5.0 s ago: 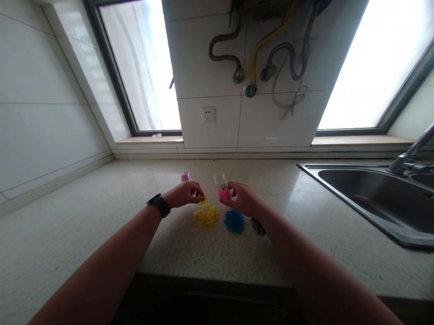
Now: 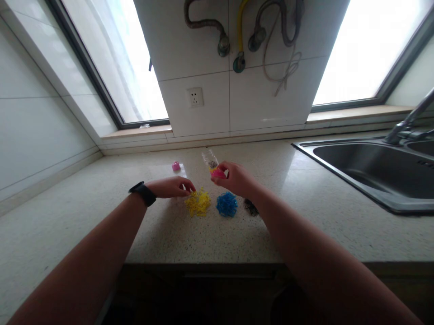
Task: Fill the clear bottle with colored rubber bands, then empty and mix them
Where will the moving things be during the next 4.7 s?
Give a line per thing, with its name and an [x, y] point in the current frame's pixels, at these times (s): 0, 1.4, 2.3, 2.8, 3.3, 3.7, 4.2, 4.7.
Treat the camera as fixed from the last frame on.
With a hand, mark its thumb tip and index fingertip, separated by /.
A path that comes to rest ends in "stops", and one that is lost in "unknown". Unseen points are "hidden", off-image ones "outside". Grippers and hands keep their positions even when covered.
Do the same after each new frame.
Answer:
clear plastic bottle: [213, 166] [212, 170] [209, 179] [208, 177] [208, 176] [209, 178] [208, 183] [207, 182]
small bunch of yellow rubber bands: [193, 195] [192, 193] [195, 163] [189, 160] [191, 161] [194, 165] [196, 179] [197, 179]
left hand: [190, 194]/[195, 192] [191, 193]/[193, 192] [194, 166]/[194, 163] [191, 162]/[191, 160] [192, 165]/[194, 164] [196, 167]/[196, 169] [194, 178]/[196, 183] [187, 174]/[195, 176]
right hand: [213, 179]/[218, 173] [212, 183]/[217, 176] [211, 190]/[214, 180] [210, 189]/[213, 180] [211, 188]/[214, 179] [211, 190]/[214, 180] stops

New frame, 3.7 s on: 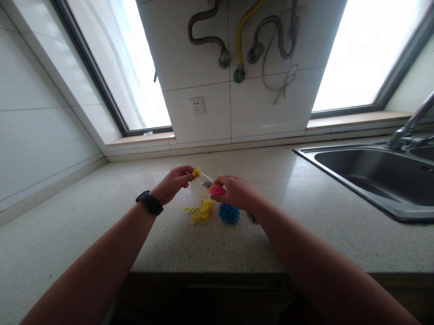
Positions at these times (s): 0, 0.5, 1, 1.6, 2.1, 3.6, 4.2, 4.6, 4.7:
small bunch of yellow rubber bands: [197, 172] [198, 186] [199, 186] [203, 184] [211, 174] hidden hidden hidden hidden
small bunch of yellow rubber bands: hidden hidden hidden hidden hidden hidden [204, 205] [204, 199] [204, 195]
left hand: [198, 175]/[198, 177] [196, 186]/[198, 190] [189, 182]/[197, 184] [193, 174]/[201, 163] [184, 164]/[190, 155] [204, 215]/[209, 202] [202, 205]/[205, 205] [203, 198]/[204, 198] [202, 194]/[203, 194]
right hand: [213, 197]/[216, 188] [214, 200]/[214, 190] [213, 200]/[214, 190] [209, 200]/[210, 194] [209, 189]/[210, 186] [213, 193]/[216, 185] stops

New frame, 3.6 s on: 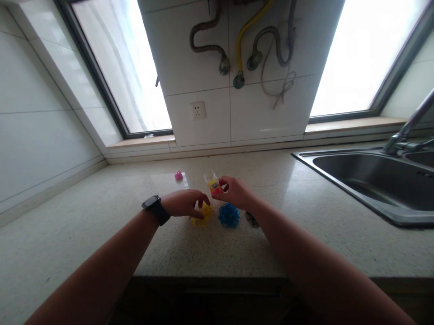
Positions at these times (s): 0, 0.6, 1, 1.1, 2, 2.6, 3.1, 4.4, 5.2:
clear plastic bottle: [213, 184] [213, 183] [214, 183] [214, 184] [213, 189] [214, 188] [220, 173] [218, 176] [217, 177]
small bunch of yellow rubber bands: hidden [204, 208] [204, 202] [204, 198] [202, 179] [208, 186] hidden hidden hidden
left hand: [204, 218]/[209, 206] [202, 208]/[205, 208] [203, 201]/[204, 201] [202, 197]/[203, 197] [197, 180]/[199, 179] [203, 180]/[207, 180] [208, 203]/[211, 197] [216, 211]/[215, 209] [201, 203]/[201, 203]
right hand: [213, 196]/[216, 188] [212, 196]/[217, 190] [213, 195]/[217, 188] [213, 195]/[217, 188] [215, 199]/[219, 189] [215, 198]/[218, 188] [218, 184]/[225, 179] stops

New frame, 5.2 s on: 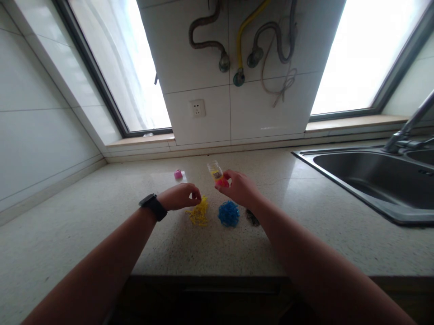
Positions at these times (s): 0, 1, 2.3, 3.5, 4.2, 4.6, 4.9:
clear plastic bottle: [217, 175] [217, 177] [217, 177] [212, 183] stops
small bunch of yellow rubber bands: [203, 202] [206, 206] [206, 204] [197, 170] [201, 181] stops
left hand: [200, 201]/[200, 201] [203, 211]/[201, 206] [205, 207]/[201, 207] [195, 175]/[194, 175] [196, 181]/[196, 182] [200, 184]/[203, 183] [200, 180]/[205, 180]
right hand: [217, 186]/[224, 181] [217, 187]/[223, 181] [217, 188]/[224, 181] [216, 196]/[220, 186] stops

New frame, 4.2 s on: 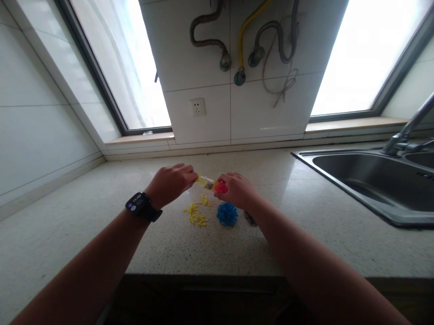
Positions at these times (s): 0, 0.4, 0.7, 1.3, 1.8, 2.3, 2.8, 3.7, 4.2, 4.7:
clear plastic bottle: [212, 185] [212, 185] [213, 185] [211, 185] [212, 183] [211, 181] [209, 188] [208, 185] [212, 175] [230, 158]
small bunch of yellow rubber bands: [200, 181] [203, 184] [203, 181] [204, 181] [205, 179] [207, 175] hidden hidden hidden hidden
left hand: [195, 180]/[195, 181] [199, 183]/[202, 183] [199, 179]/[204, 179] [199, 179]/[201, 176] [200, 176]/[202, 174] [197, 172]/[204, 169] [203, 187]/[207, 184] [205, 189]/[209, 184] [212, 186]/[214, 176] [213, 187]/[214, 184]
right hand: [216, 195]/[219, 184] [216, 195]/[218, 184] [215, 193]/[218, 183] [214, 195]/[217, 185] [214, 193]/[217, 183] [212, 193]/[216, 189] [209, 198]/[210, 189] [209, 197]/[210, 188] [211, 187]/[211, 180] [227, 165]/[228, 164]

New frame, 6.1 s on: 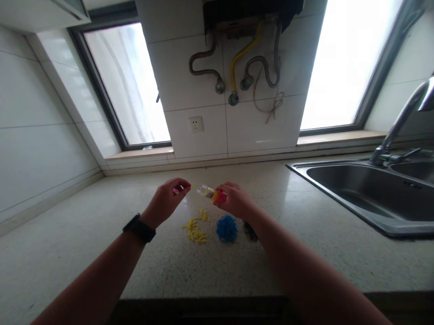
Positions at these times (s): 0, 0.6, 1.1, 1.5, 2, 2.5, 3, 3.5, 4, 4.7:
clear plastic bottle: [213, 194] [213, 196] [214, 195] [213, 195] [208, 195] [181, 189] [181, 195] [175, 203] [173, 209] [174, 210]
pile of yellow rubber bands: [196, 230] [196, 230] [197, 227] [199, 225] [201, 226] [201, 226] [199, 228] [198, 228] [199, 221] [199, 223]
left hand: [190, 188]/[190, 187] [195, 212]/[192, 206] [194, 237]/[196, 224] [192, 226]/[196, 223] [200, 225]/[202, 210] [184, 191]/[188, 187] [182, 195]/[185, 191] [179, 200]/[181, 201] [176, 207]/[178, 208] [178, 210]/[179, 210]
right hand: [216, 204]/[216, 192] [216, 204]/[216, 194] [216, 205]/[218, 195] [215, 206]/[217, 196] [210, 207]/[213, 198] [199, 212]/[196, 201] [196, 246]/[187, 226] [199, 238]/[189, 227] [199, 226]/[193, 219] [198, 231]/[200, 217]

